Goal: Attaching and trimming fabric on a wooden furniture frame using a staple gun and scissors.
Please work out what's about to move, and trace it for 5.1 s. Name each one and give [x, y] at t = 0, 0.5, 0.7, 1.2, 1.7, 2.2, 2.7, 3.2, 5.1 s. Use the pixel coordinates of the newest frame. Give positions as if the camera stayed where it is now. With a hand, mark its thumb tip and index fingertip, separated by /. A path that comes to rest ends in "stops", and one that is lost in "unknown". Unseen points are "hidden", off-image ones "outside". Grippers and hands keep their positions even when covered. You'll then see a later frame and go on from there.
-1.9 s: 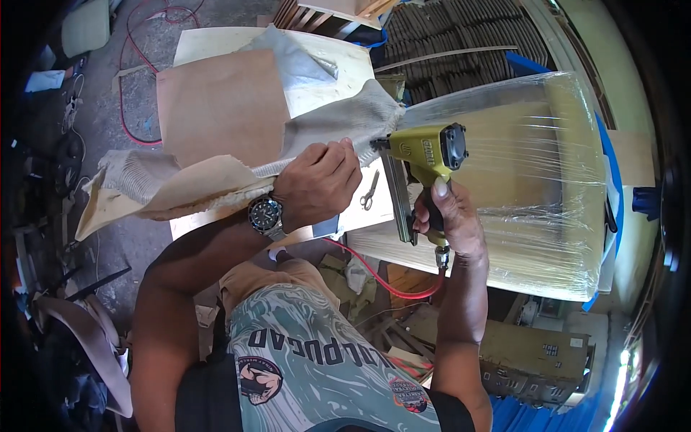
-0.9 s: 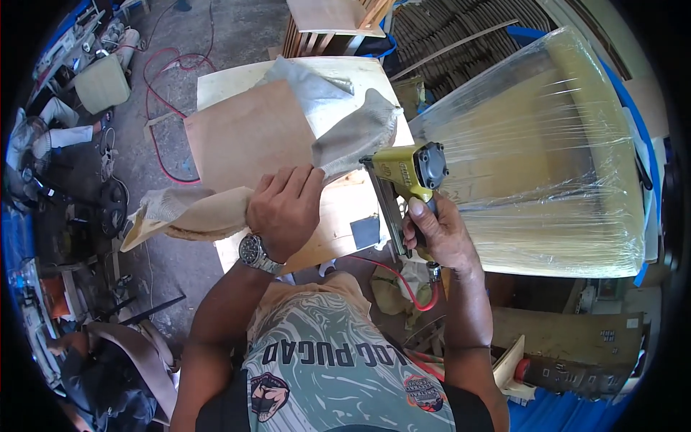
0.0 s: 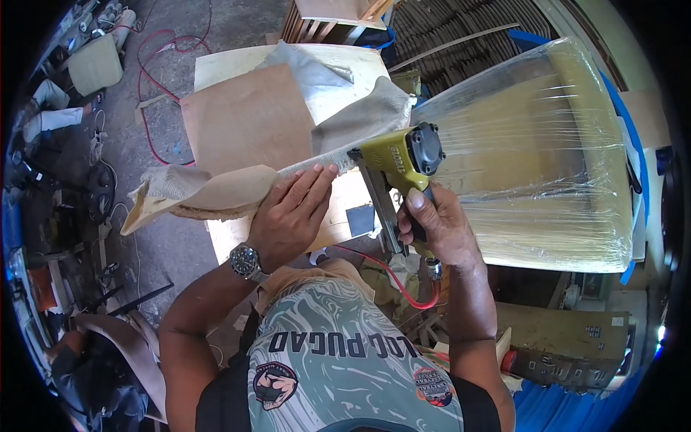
yellow pneumatic staple gun: [397, 164] [385, 168] [372, 178] [379, 211] [364, 221] [358, 193] stops
large black scissors: [401, 189] [401, 189] [401, 189] [401, 189] [401, 189] [401, 189] [395, 194] [394, 194] [401, 159]
wooden chair frame with grey fabric: [281, 160] [277, 156] [278, 153] [275, 156] [295, 138] [293, 144] [284, 156] [279, 163] [286, 147]
left hand: [320, 202]/[326, 185] [275, 209]/[283, 184] [276, 209]/[288, 184] [270, 259]/[262, 235] [357, 169]/[352, 130] [349, 157]/[336, 138] [339, 192]/[320, 172] [354, 193]/[332, 185] [361, 180]/[360, 175]
right hand: [409, 190]/[399, 203] [398, 199]/[391, 213] [382, 210]/[375, 216] [388, 248]/[375, 226] [361, 239]/[363, 233] [378, 197]/[380, 190] [390, 216]/[395, 213] [376, 205]/[378, 206] [423, 159]/[413, 136]

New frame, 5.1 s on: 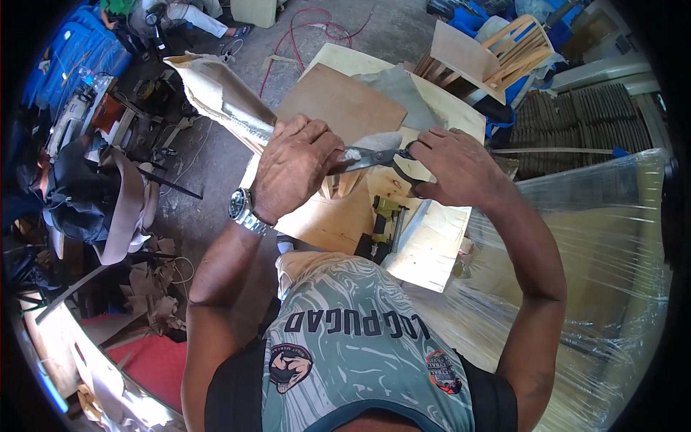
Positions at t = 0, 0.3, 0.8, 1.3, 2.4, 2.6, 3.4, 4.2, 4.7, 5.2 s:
large black scissors: [383, 159] [392, 167] [367, 169] [351, 171] [302, 154] [315, 156] [302, 153] hidden hidden hidden
wooden chair frame with grey fabric: [335, 135] [335, 145] [310, 136] stops
strip of excess fabric: hidden hidden [223, 95] [209, 90] [197, 87] [208, 90] [208, 95] [199, 95] [196, 92] [194, 92]
left hand: [335, 157]/[335, 150] [336, 155]/[336, 151] [333, 144]/[334, 141] [326, 124]/[322, 121] [304, 128]/[302, 125] [309, 159]/[307, 148] [300, 171]/[297, 164] [273, 167]/[269, 154] [261, 178]/[255, 158] [246, 183]/[233, 162]
right hand: [424, 188]/[422, 158] [431, 194]/[434, 178] [404, 196]/[409, 177] [400, 207]/[409, 192] [356, 202]/[367, 180] [353, 206]/[363, 185] [333, 210]/[346, 192] [313, 186]/[323, 176] [278, 187]/[284, 163] [261, 175]/[269, 145]

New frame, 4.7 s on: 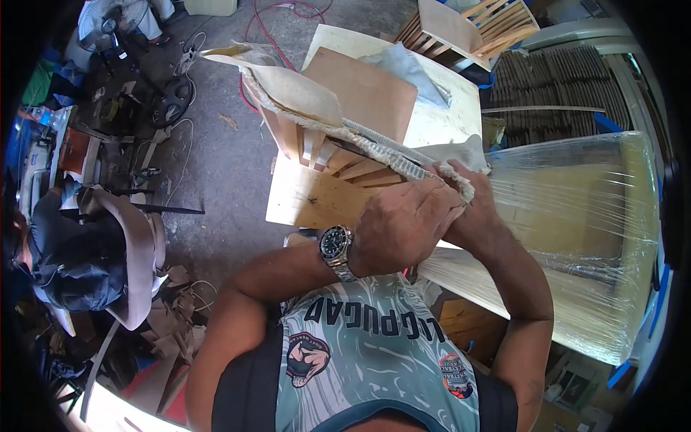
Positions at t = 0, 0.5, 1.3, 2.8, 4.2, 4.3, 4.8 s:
large black scissors: hidden hidden [328, 147] [374, 211] [320, 141] [308, 129] [277, 110]
strip of excess fabric: [297, 99] [299, 101] [278, 98] [250, 117] [239, 122] [243, 127] [246, 124]
left hand: [448, 211]/[452, 196] [458, 223]/[460, 210] [446, 245]/[453, 230] [401, 223]/[387, 219] [220, 152]/[232, 161] [227, 160]/[242, 166] [240, 172]/[255, 181]
right hand: [419, 206]/[422, 182] [406, 199]/[406, 166] [344, 158]/[350, 147] [385, 252]/[384, 239] [337, 203]/[357, 179] [322, 190]/[343, 168] [281, 169]/[300, 158]

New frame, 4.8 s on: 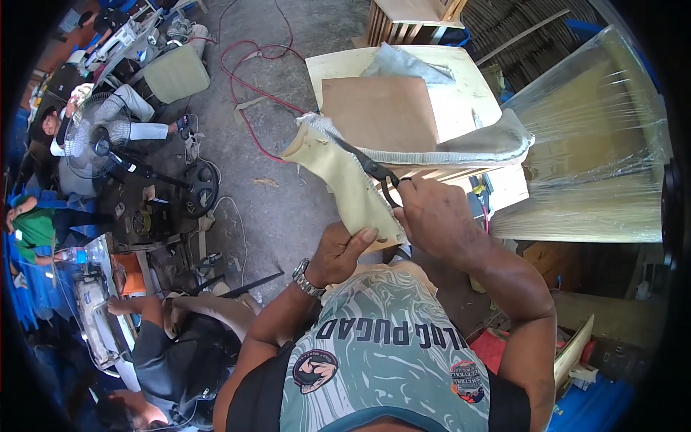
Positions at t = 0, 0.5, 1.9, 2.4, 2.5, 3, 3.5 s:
large black scissors: [370, 166] [355, 158] [331, 203] [440, 267] [450, 273] [475, 287] hidden
strip of excess fabric: [348, 189] [332, 185] [343, 234] [321, 291] [336, 274] [467, 236] hidden
left hand: [368, 233]/[379, 233] [356, 242]/[361, 242] [345, 252]/[343, 253] [324, 312]/[323, 310] [335, 298]/[330, 297] [467, 237]/[458, 238] [525, 152]/[508, 128]
right hand: [400, 214]/[412, 199] [373, 206]/[390, 192] [359, 227]/[354, 206] [443, 277]/[452, 274] [447, 280]/[457, 281] [471, 296]/[471, 290] [480, 227]/[478, 229]

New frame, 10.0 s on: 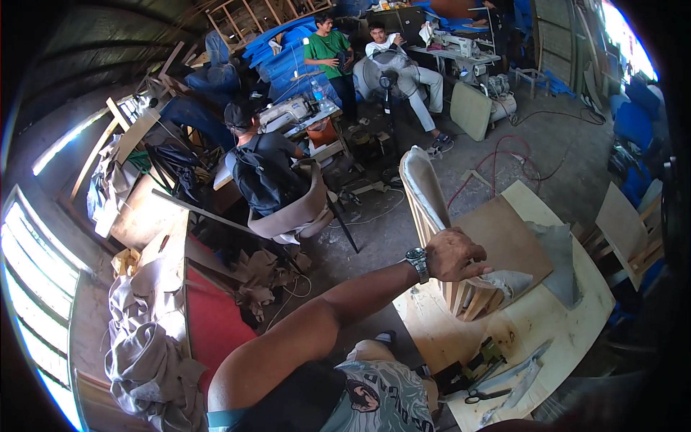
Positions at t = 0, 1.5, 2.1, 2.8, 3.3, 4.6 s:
wooden chair frame with grey fabric: [475, 265] [418, 273] [438, 287] [479, 277] [488, 270] [476, 282]
left hand: [485, 271]/[479, 260] [311, 268]/[316, 262] [315, 293]/[319, 288] [381, 283]/[379, 280] [413, 256]/[405, 246] [399, 269]/[394, 259]
right hand: [585, 393]/[593, 389] [357, 373]/[380, 384] [358, 380]/[374, 386] [420, 363]/[429, 368] [430, 367]/[449, 377] [437, 364]/[442, 374]

